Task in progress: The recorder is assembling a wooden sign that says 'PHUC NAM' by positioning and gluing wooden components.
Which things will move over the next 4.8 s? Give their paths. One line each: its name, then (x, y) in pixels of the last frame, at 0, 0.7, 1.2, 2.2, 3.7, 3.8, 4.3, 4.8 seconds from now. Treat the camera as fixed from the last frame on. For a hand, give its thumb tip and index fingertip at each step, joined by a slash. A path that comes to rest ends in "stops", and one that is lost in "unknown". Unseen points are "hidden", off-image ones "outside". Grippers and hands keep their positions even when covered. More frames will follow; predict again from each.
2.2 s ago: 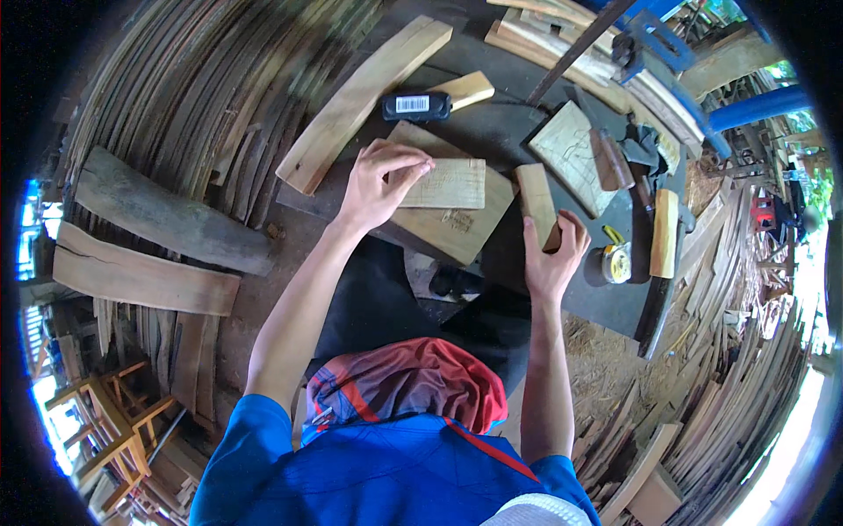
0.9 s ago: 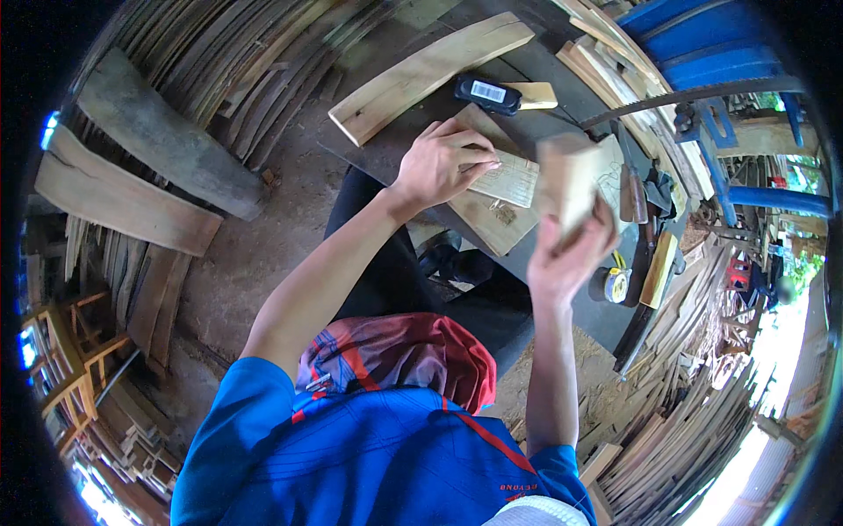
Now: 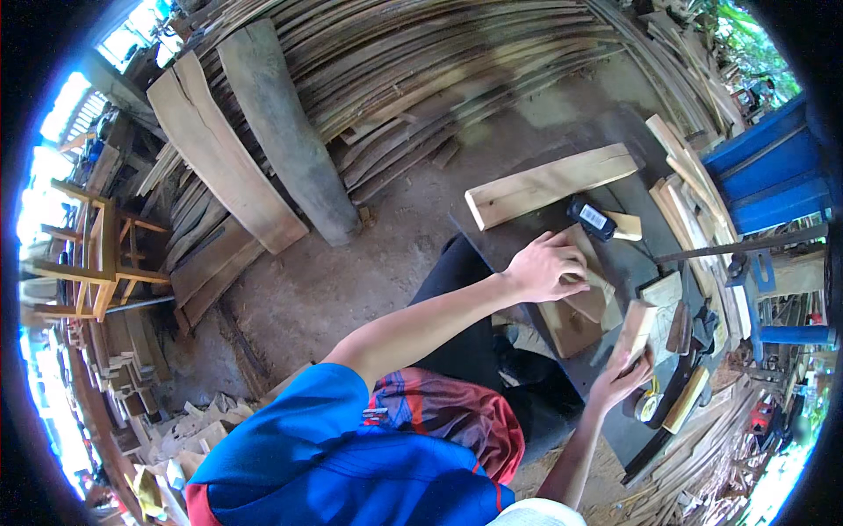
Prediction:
short rectangular wooden block: (634, 337) (624, 326) (622, 331) (623, 325) (619, 327) (619, 327) (627, 340) (602, 319)
small flat plank with pencil marks: (593, 297) (575, 276) (570, 289) stops
left hand: (580, 287)/(580, 276) (577, 253)/(574, 250) (563, 274)/(566, 270) (566, 275)/(569, 271) (564, 280)/(568, 278) stops
right hand: (626, 351)/(641, 349) (618, 337)/(628, 344) (617, 341)/(627, 345) (619, 337)/(628, 342) (614, 340)/(625, 343) (614, 339)/(625, 343) (628, 352)/(628, 350) (606, 338)/(602, 334)

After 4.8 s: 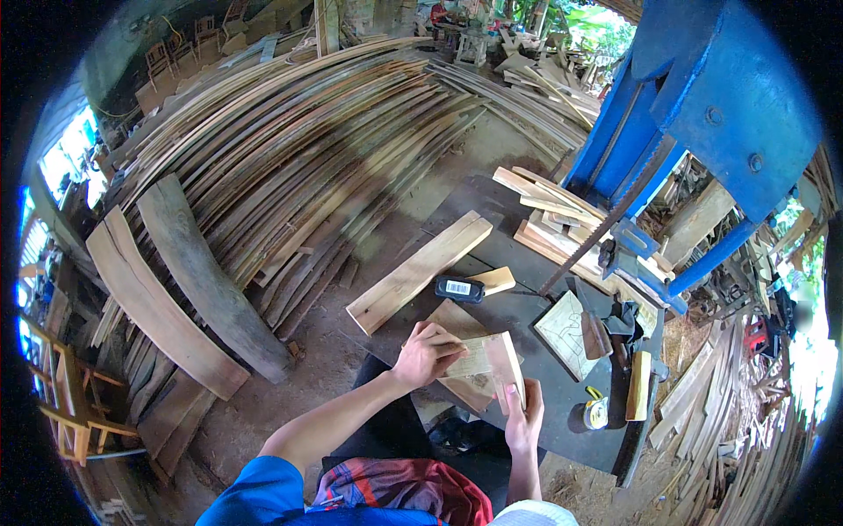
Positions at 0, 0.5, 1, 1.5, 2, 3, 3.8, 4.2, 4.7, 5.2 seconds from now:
short rectangular wooden block: (506, 371) (491, 364) (487, 364) (492, 363) (493, 368) (541, 376) stops
left hand: (460, 357)/(464, 349) (460, 358)/(462, 349) (453, 360)/(458, 350) (456, 359)/(461, 351) (460, 359)/(462, 353) (461, 358)/(459, 355) (460, 347)/(454, 342) (456, 334)/(447, 334) (436, 325)/(430, 325) (442, 330)/(433, 332)
right hand: (514, 384)/(514, 383) (486, 384)/(505, 373) (473, 386)/(499, 374) (475, 386)/(502, 376) (477, 390)/(506, 385) (529, 389)/(553, 384) (531, 383)/(555, 380) (530, 383)/(554, 380) (527, 384)/(549, 381) (540, 372)/(567, 371)

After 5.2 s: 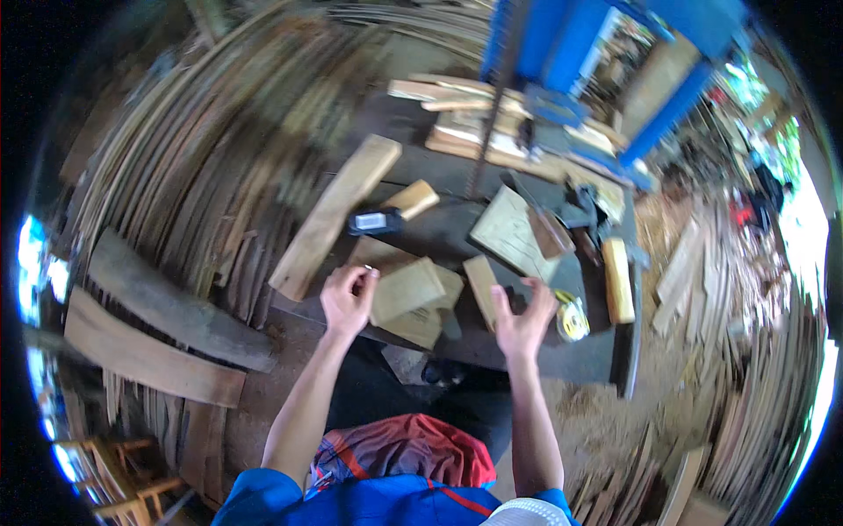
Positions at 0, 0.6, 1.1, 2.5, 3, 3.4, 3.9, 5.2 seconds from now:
wooden sign lettered PHUC NAM: (516, 234) (525, 244) (547, 193) (477, 254) (329, 320) (258, 369) (178, 366) (215, 371)
left hand: (376, 273)/(368, 277) (393, 270)/(386, 276) (390, 276)/(383, 278) (405, 284)/(402, 269) (326, 453)/(256, 303) (325, 441)/(279, 345) (265, 393)/(74, 380) (203, 309)/(215, 308)
right hand: (496, 291)/(528, 282) (489, 251)/(508, 192) (529, 196)/(533, 176) (535, 305)/(539, 280) (417, 325)/(391, 300) (331, 376)/(300, 362) (313, 412)/(254, 390) (279, 451)/(259, 407)

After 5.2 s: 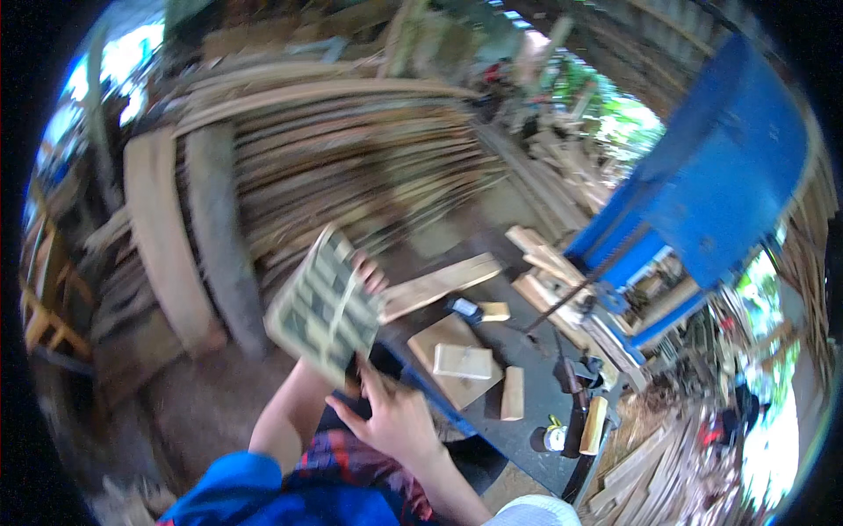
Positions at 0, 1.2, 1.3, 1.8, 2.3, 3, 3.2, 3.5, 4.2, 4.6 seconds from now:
wooden sign lettered PHUC NAM: (325, 309) (409, 298) (435, 312) (410, 336) (451, 359) (495, 380) (494, 353) (396, 298) (412, 326) (448, 332)
left hand: (339, 265)/(350, 272) (335, 261)/(329, 236) (377, 284)/(376, 269) (338, 298)/(340, 296) (379, 347)/(373, 325) (393, 364)/(367, 333) (398, 331)/(384, 292) (295, 336)/(344, 236) (261, 350)/(282, 243) (394, 362)/(389, 329)
right hand: (341, 398)/(359, 356) (469, 340)/(463, 332) (492, 348)/(489, 343) (466, 363)/(461, 363) (508, 388)/(505, 381) (584, 438)/(580, 428) (553, 422)/(570, 407) (383, 370)/(395, 356) (503, 376)/(522, 358) (442, 386)/(553, 341)

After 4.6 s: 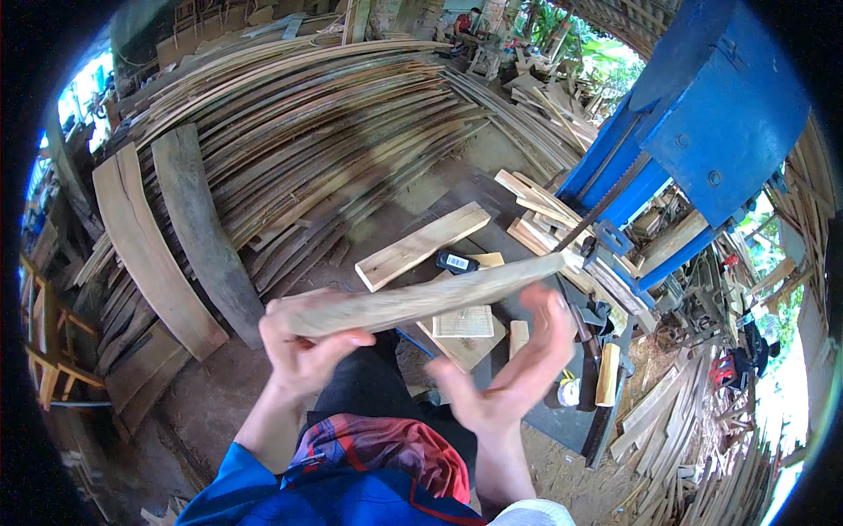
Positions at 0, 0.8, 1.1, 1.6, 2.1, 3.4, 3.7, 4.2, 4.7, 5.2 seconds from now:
wooden sign lettered PHUC NAM: (424, 300) (614, 309) (593, 290) (429, 193) (588, 259) (616, 359) (569, 347) (435, 236) (408, 233) (419, 247)
left hand: (368, 345)/(358, 307) (531, 375)/(558, 312) (518, 342)/(552, 296) (426, 221)/(408, 185) (561, 388)/(567, 320) (569, 391)/(609, 311) (528, 340)/(552, 293) (430, 237)/(421, 222) (391, 239)/(397, 230) (417, 266)/(431, 250)
right hand: (426, 363)/(547, 297) (655, 373)/(637, 283) (586, 335)/(596, 285) (425, 220)/(483, 114) (542, 214)/(630, 130) (693, 419)/(706, 388) (545, 441)/(609, 369) (458, 312)/(480, 274) (435, 337)/(442, 298) (438, 347)/(488, 268)

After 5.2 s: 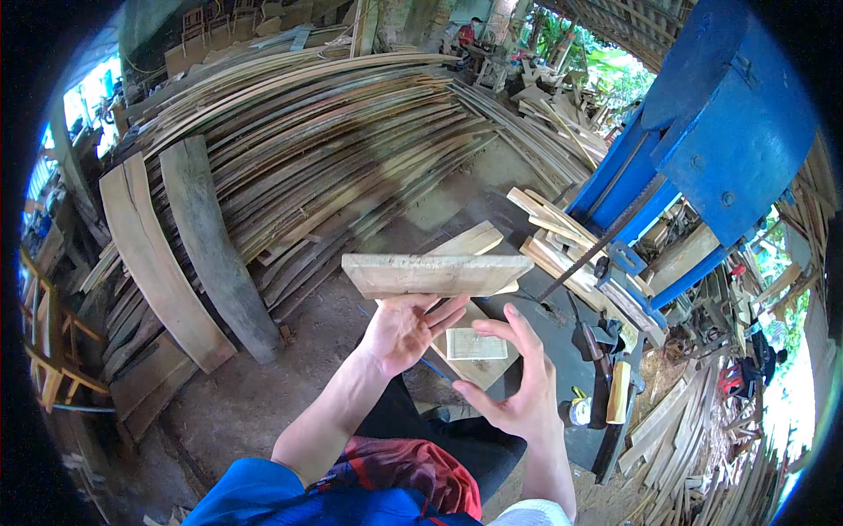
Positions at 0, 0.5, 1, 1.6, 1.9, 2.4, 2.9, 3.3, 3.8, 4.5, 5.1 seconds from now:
wooden sign lettered PHUC NAM: (436, 275) (520, 303) (498, 321) (447, 372) (436, 342) (462, 310) (517, 361) (498, 380) (552, 367) (463, 324) (474, 355)
left hand: (435, 296)/(448, 278) (419, 256)/(400, 206) (468, 371)/(458, 287) (403, 355)/(404, 331) (387, 330)/(387, 319) (405, 294)/(427, 296) (500, 353)/(517, 364) (480, 354)/(500, 358) (489, 425)/(494, 350) (421, 351)/(424, 336) (416, 358)/(417, 335)
right hand: (459, 381)/(511, 305) (559, 373)/(575, 309) (519, 373)/(543, 315) (491, 383)/(489, 338) (483, 374)/(484, 354) (444, 408)/(488, 326) (463, 395)/(588, 317) (479, 393)/(560, 334) (623, 417)/(595, 309) (529, 347)/(532, 320) (519, 374)/(515, 357)

